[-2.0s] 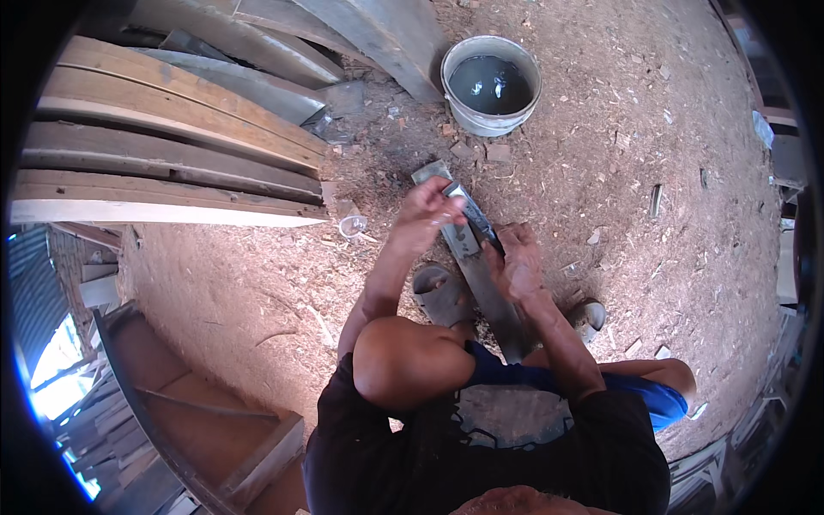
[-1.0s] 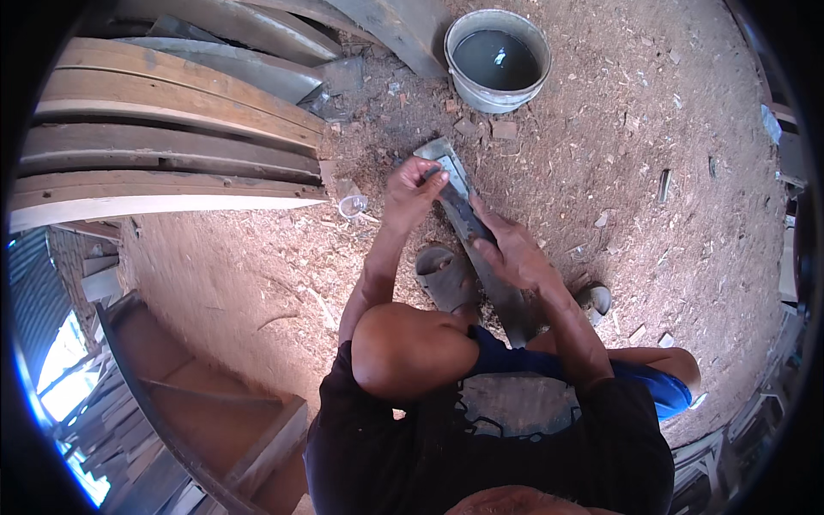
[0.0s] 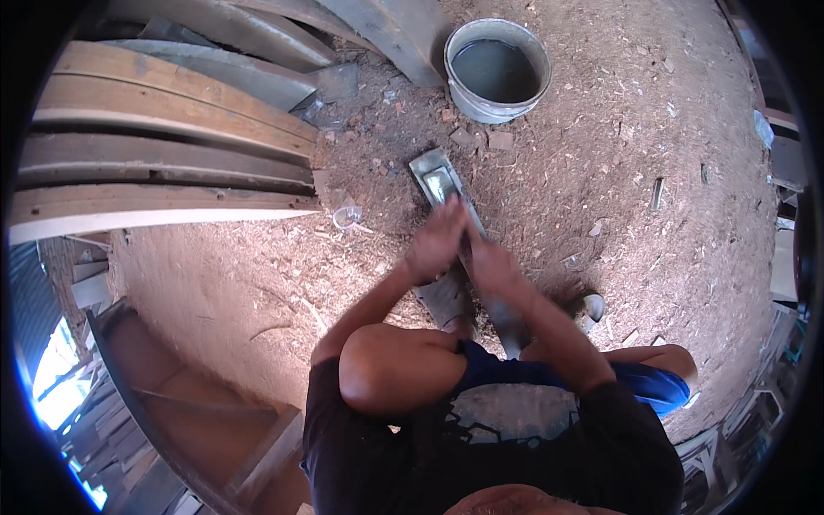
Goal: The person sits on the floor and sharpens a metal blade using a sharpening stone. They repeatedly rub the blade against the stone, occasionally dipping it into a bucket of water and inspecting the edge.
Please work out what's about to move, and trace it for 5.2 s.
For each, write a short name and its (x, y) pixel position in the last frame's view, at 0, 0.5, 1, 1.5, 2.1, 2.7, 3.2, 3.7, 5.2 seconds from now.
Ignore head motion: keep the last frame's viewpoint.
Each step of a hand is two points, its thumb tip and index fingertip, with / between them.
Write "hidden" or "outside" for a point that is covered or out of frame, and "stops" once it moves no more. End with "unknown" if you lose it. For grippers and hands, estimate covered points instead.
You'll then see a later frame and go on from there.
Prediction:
dark metal chisel blade: (465, 245) (448, 203) (451, 196) (454, 191) (472, 267) (476, 274) (468, 280) (474, 276) (469, 259)
left hand: (458, 237)/(462, 211) (447, 200)/(451, 178) (445, 197)/(451, 171) (453, 202)/(453, 166) (466, 240)/(469, 211) (474, 258)/(468, 231) (468, 263)/(470, 237) (469, 261)/(471, 237) (468, 244)/(469, 221)
right hand: (472, 256)/(473, 213) (458, 233)/(453, 193) (463, 222)/(461, 177) (465, 224)/(462, 179) (473, 258)/(476, 220) (478, 281)/(480, 237) (477, 290)/(480, 247) (477, 292)/(479, 247) (474, 276)/(474, 230)

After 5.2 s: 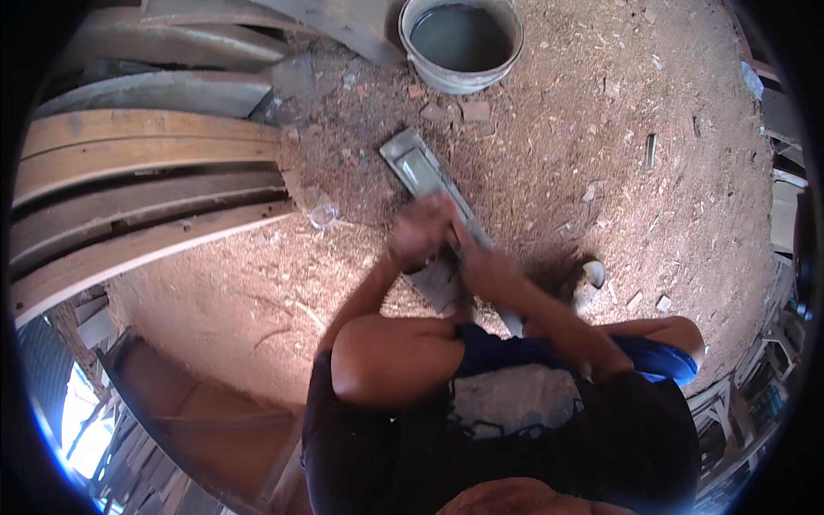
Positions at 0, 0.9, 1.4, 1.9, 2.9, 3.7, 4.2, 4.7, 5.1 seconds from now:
dark metal chisel blade: (455, 241) (465, 264) (463, 261) (461, 259) (461, 246) (448, 226) (459, 236) (464, 231) (453, 187)
left hand: (451, 226)/(449, 201) (459, 244)/(456, 223) (462, 240)/(455, 218) (459, 241)/(459, 217) (452, 225)/(449, 202) (451, 222)/(443, 194) (456, 233)/(449, 206) (459, 226)/(446, 197) (451, 197)/(437, 167)
right hand: (462, 259)/(456, 211) (474, 274)/(462, 233) (473, 281)/(468, 233) (470, 281)/(466, 232) (471, 274)/(463, 228) (466, 259)/(458, 214) (474, 266)/(466, 219) (479, 262)/(469, 222) (467, 222)/(462, 187)

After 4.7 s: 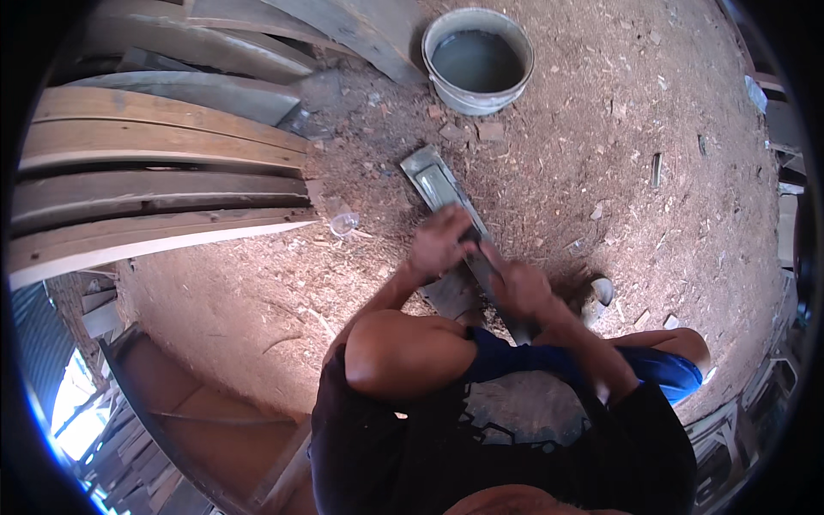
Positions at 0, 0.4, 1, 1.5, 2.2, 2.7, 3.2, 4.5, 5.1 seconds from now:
dark metal chisel blade: (480, 246) (471, 203) (485, 259) (485, 269) (502, 150) (451, 129) (319, 181) (449, 222) (498, 171)
left hand: (476, 240)/(465, 212) (469, 212)/(456, 183) (476, 255)/(468, 226) (481, 256)/(474, 230) (422, 141)/(366, 86) (367, 197)/(296, 183) (274, 160)/(276, 153) (387, 167)/(331, 139) (467, 138)/(416, 88)
right hand: (493, 276)/(486, 236) (484, 237)/(480, 203) (491, 275)/(488, 243) (489, 281)/(487, 250) (514, 180)/(505, 168) (497, 142)/(487, 147) (401, 241)/(378, 217) (470, 257)/(450, 224) (509, 209)/(506, 150)

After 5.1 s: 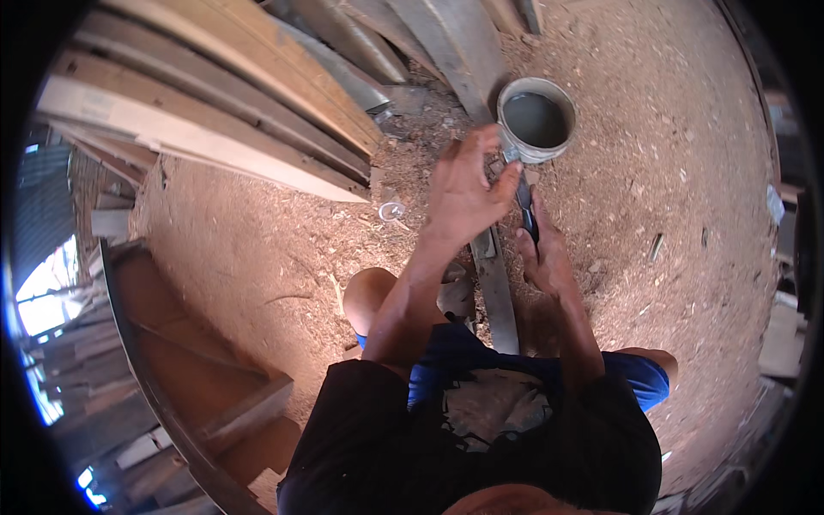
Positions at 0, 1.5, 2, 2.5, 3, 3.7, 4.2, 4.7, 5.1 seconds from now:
dark metal chisel blade: (525, 203) (482, 261) (479, 271) (476, 276) (474, 276) (478, 213) (475, 205) (482, 206) (479, 226)
left hand: (514, 170)/(495, 130) (479, 258)/(486, 236) (479, 270)/(485, 245) (477, 273)/(481, 249) (476, 272)/(482, 249) (478, 225)/(483, 201) (477, 216)/(483, 191) (481, 221)/(488, 195) (479, 232)/(489, 206)
right hand: (525, 231)/(535, 191) (483, 282)/(492, 242) (483, 285)/(492, 247) (482, 291)/(492, 252) (481, 293)/(489, 260) (484, 238)/(490, 207) (481, 230)/(488, 198) (481, 235)/(494, 201) (482, 244)/(495, 209)

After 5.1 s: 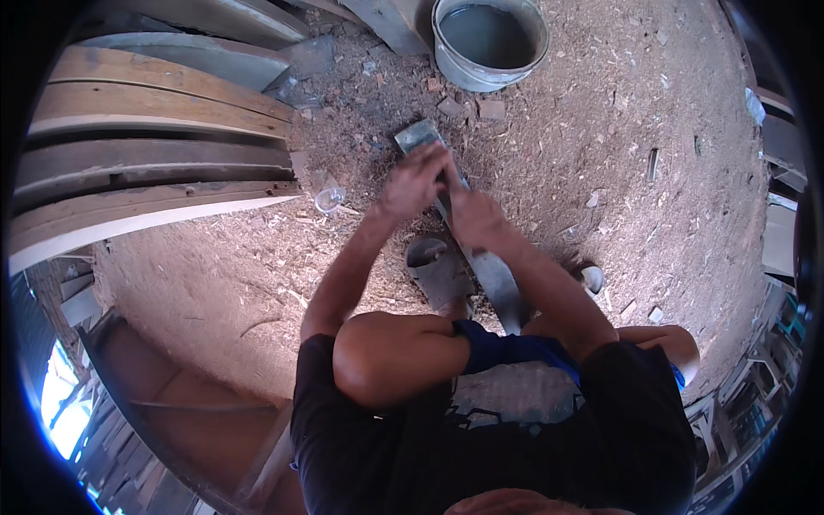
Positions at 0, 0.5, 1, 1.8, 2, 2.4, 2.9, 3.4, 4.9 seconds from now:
dark metal chisel blade: (444, 185) (445, 169) (440, 166) (462, 244) (437, 161) (447, 196) (445, 187) (443, 175) (437, 163)
left hand: (445, 191)/(450, 158) (447, 182)/(453, 147) (446, 176)/(455, 146) (461, 243)/(467, 222) (446, 178)/(449, 146) (448, 202)/(456, 173) (451, 196)/(452, 163) (446, 187)/(449, 156) (440, 181)/(448, 142)
right hand: (454, 206)/(458, 159) (462, 199)/(460, 153) (459, 202)/(452, 156) (471, 262)/(467, 222) (454, 197)/(452, 155) (459, 225)/(459, 179) (458, 214)/(457, 170) (453, 209)/(456, 167) (451, 195)/(450, 154)

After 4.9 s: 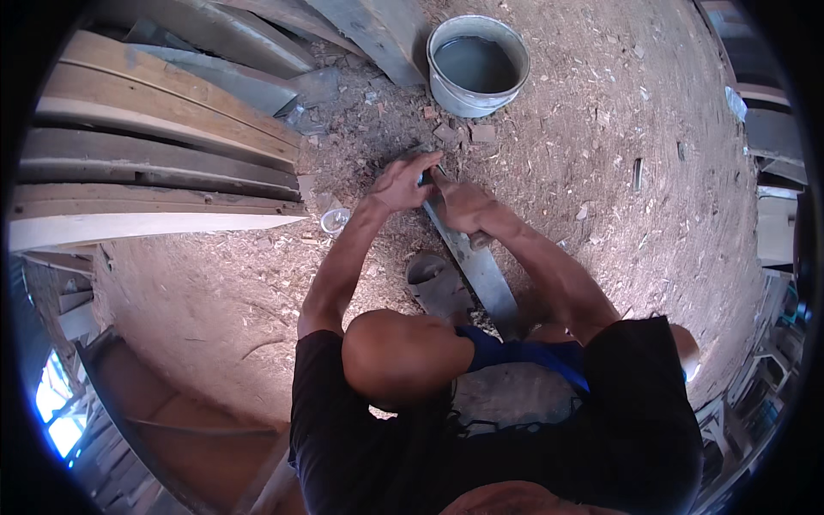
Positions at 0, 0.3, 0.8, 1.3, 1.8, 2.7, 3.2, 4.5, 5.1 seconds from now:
dark metal chisel blade: (430, 182) (441, 218) (434, 206) (436, 206) (439, 200) (453, 244) (453, 241) (446, 235) (462, 271)
left hand: (434, 198)/(439, 162) (441, 220)/(447, 192) (442, 212)/(441, 180) (445, 217)/(440, 180) (444, 211)/(444, 177) (455, 245)/(450, 218) (455, 243)/(450, 212) (452, 234)/(447, 203) (456, 251)/(458, 227)
right hand: (445, 210)/(442, 173) (456, 244)/(449, 203) (454, 237)/(448, 193) (449, 235)/(444, 192) (450, 230)/(448, 187) (460, 260)/(451, 223) (457, 258)/(455, 217) (457, 245)/(446, 211) (466, 268)/(462, 231)

